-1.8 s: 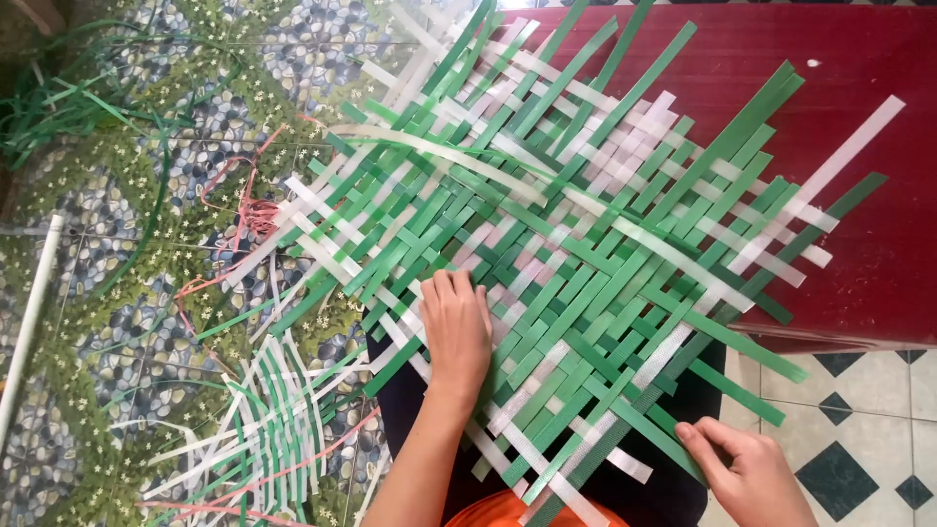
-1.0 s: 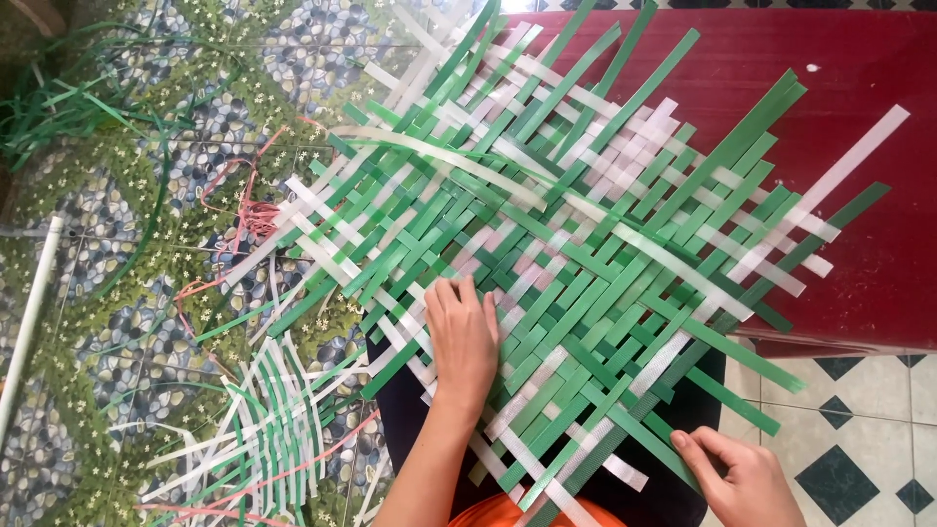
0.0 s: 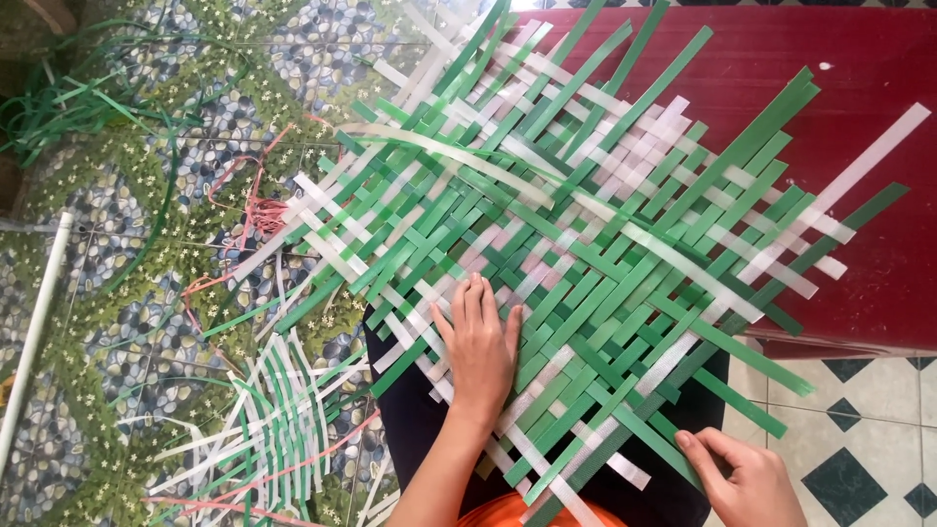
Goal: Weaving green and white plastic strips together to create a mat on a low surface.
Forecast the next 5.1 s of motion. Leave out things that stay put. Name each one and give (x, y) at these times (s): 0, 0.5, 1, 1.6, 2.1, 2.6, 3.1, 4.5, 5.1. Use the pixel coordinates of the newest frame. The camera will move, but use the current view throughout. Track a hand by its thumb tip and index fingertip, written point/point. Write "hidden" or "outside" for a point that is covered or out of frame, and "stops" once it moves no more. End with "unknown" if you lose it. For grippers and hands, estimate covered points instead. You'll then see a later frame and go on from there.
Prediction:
long green plastic strip: (634, 404) (628, 406) (629, 406) (629, 406) (630, 391) (630, 387) (652, 366) (711, 372) (708, 360)
left hand: (519, 308)/(487, 281) (482, 306)/(462, 280) (478, 292)/(459, 275) (458, 276)/(466, 281) (450, 290)/(467, 282) (464, 286)/(468, 275) (474, 294)/(472, 277) (532, 326)/(514, 265) (529, 325)/(494, 210)
right hand: (679, 442)/(687, 468) (673, 446)/(684, 472) (674, 446)/(683, 472) (679, 450)/(677, 463) (681, 435)/(679, 448) (673, 425)/(680, 437) (706, 402)/(736, 424) (682, 409)/(694, 351) (704, 369)/(700, 352)

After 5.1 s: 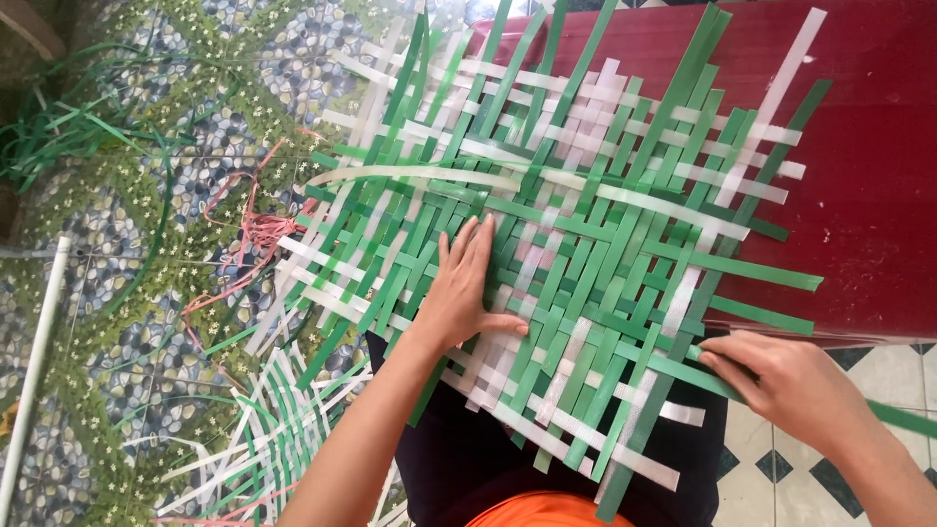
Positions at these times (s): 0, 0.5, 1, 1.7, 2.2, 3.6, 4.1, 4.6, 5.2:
green and white woven mat: (540, 243) (541, 241) (544, 245) (533, 247) (532, 250) (531, 250) (530, 250) (527, 252) (521, 252)
long green plastic strip: (710, 360) (687, 350) (684, 355) (660, 375) (652, 386) (642, 395) (643, 394) (652, 391) (683, 369)
left hand: (529, 333)/(489, 220) (529, 334)/(491, 223) (525, 336)/(491, 221) (481, 290)/(462, 291) (479, 298)/(461, 294) (465, 303)/(450, 303) (463, 301)/(451, 305) (458, 304)/(463, 255) (458, 300)/(470, 259)
right hand: (706, 369)/(701, 352) (687, 353)/(706, 368) (704, 376)/(701, 372) (692, 403)/(698, 424) (690, 413)/(686, 422) (677, 428)/(674, 426) (683, 425)/(675, 424) (699, 426)/(683, 409) (711, 394)/(697, 368)

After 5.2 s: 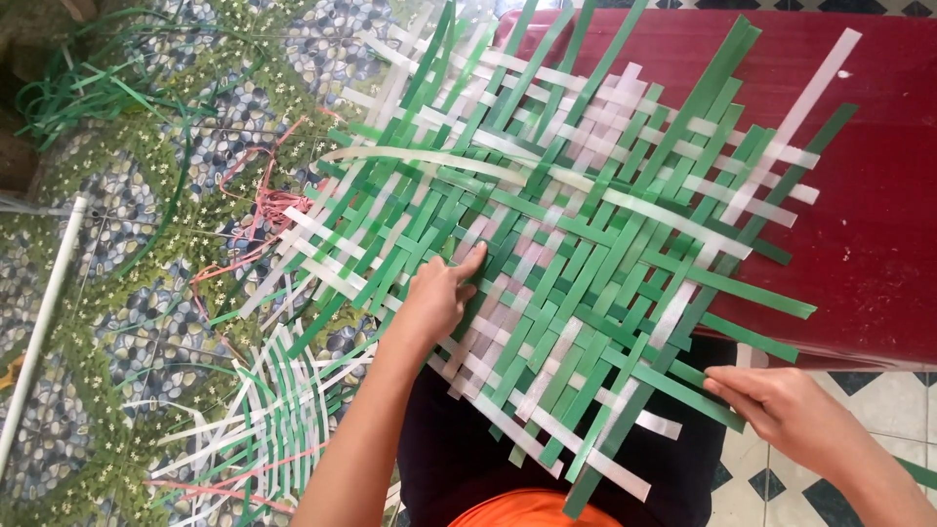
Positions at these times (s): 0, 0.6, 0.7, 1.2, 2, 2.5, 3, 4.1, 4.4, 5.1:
green and white woven mat: (534, 243) (553, 253) (562, 255) (560, 252) (554, 247) (555, 247) (553, 245) (552, 246) (549, 253) (545, 249)
long green plastic strip: (688, 373) (728, 371) (745, 362) (741, 347) (729, 339) (719, 337) (723, 341) (727, 320) (721, 344) (718, 341)
left hand: (467, 286)/(482, 247) (515, 326)/(515, 264) (531, 330)/(531, 256) (535, 318)/(533, 256) (535, 316)/(532, 251) (539, 319)/(508, 230) (531, 323)/(493, 221) (510, 295)/(503, 229) (500, 290)/(480, 288) (508, 295)/(485, 297)
right hand: (714, 401)/(702, 374) (766, 393)/(747, 380) (778, 384)/(771, 381) (764, 362)/(771, 368) (754, 354)/(768, 364) (741, 344)/(759, 366) (797, 360)/(808, 372) (810, 334)/(836, 357) (801, 376)/(820, 401) (784, 358)/(810, 379)

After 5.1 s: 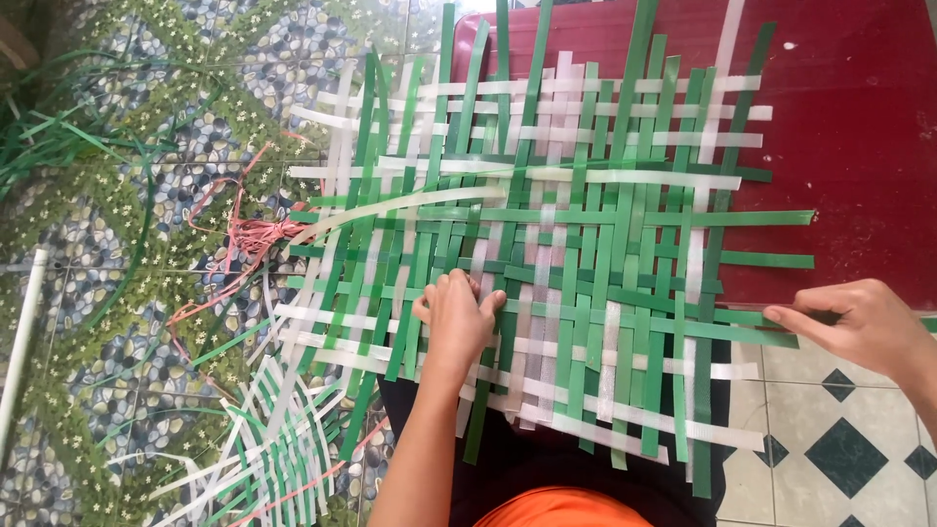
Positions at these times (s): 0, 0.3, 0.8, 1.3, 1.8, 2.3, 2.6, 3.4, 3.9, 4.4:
long green plastic strip: (709, 315) (706, 314) (708, 329) (705, 330) (708, 335) (705, 339) (701, 338) (688, 311) (673, 306) (673, 304)
left hand: (500, 294)/(478, 299) (487, 293)/(474, 298) (464, 311)/(476, 306) (476, 310)/(478, 306) (466, 322)/(485, 313) (489, 303)/(472, 308) stops
right hand: (774, 323)/(800, 340) (773, 324)/(806, 352) (777, 344)/(818, 369) (778, 347)/(810, 370) (777, 355)/(807, 377) (769, 360)/(793, 380) (768, 358)/(797, 380) (702, 294)/(701, 274) (522, 289)/(531, 276) (520, 293)/(532, 280)

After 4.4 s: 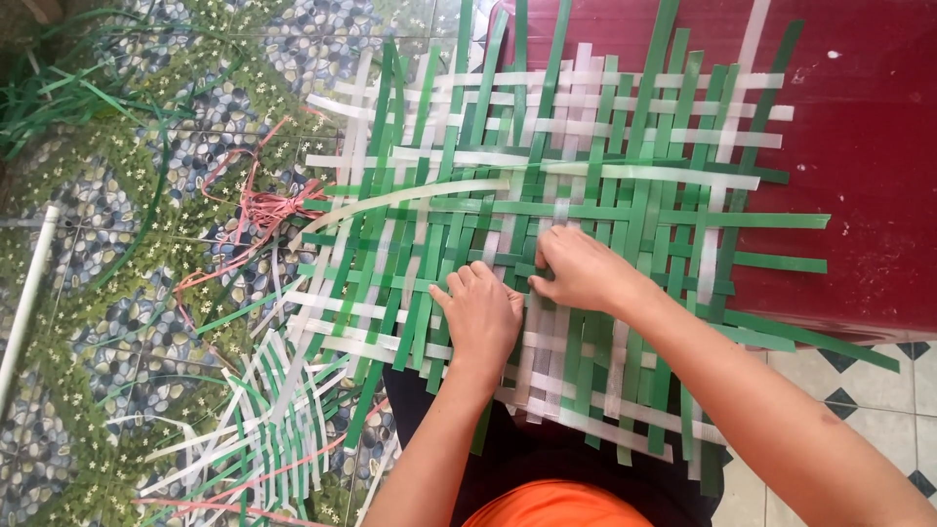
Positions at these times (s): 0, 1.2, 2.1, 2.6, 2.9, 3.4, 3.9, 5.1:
long green plastic strip: (693, 307) (683, 309) (695, 318) (695, 318) (697, 317) (734, 318) (742, 315) (735, 311)
left hand: (503, 298)/(484, 285) (502, 295)/(484, 285) (502, 295)/(485, 286) (589, 324)/(565, 281) (614, 327)/(568, 281) (618, 326)/(565, 279) stops
right hand: (537, 285)/(550, 272) (526, 284)/(539, 279) (771, 308)/(792, 301) (748, 355)/(749, 327) (749, 340)/(748, 326) (741, 317)/(745, 328) (739, 313)/(743, 326) (754, 318)/(750, 328)

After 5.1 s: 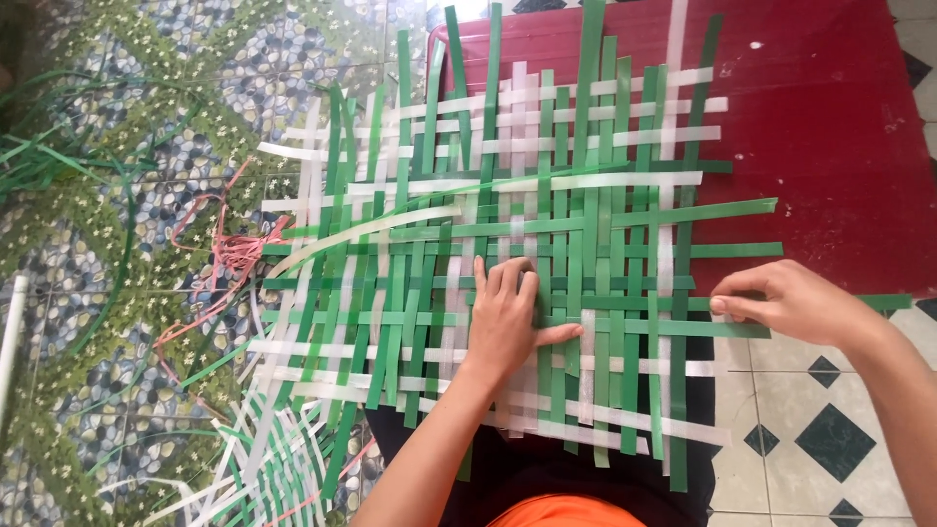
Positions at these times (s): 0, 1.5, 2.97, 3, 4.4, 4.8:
green and white woven mat: (502, 256) (507, 229) (506, 219) stops
long green plastic strip: (694, 303) (667, 268) (644, 262) (644, 261) (660, 263) (672, 265)
left hand: (584, 328)/(530, 292) (586, 293)/(535, 254) (500, 291)/(443, 260) stops
right hand: (711, 308)/(710, 318) (712, 268)/(717, 281) (485, 261)/(492, 247) (484, 262)/(490, 245) (470, 250)/(505, 257) (498, 242)/(531, 254)

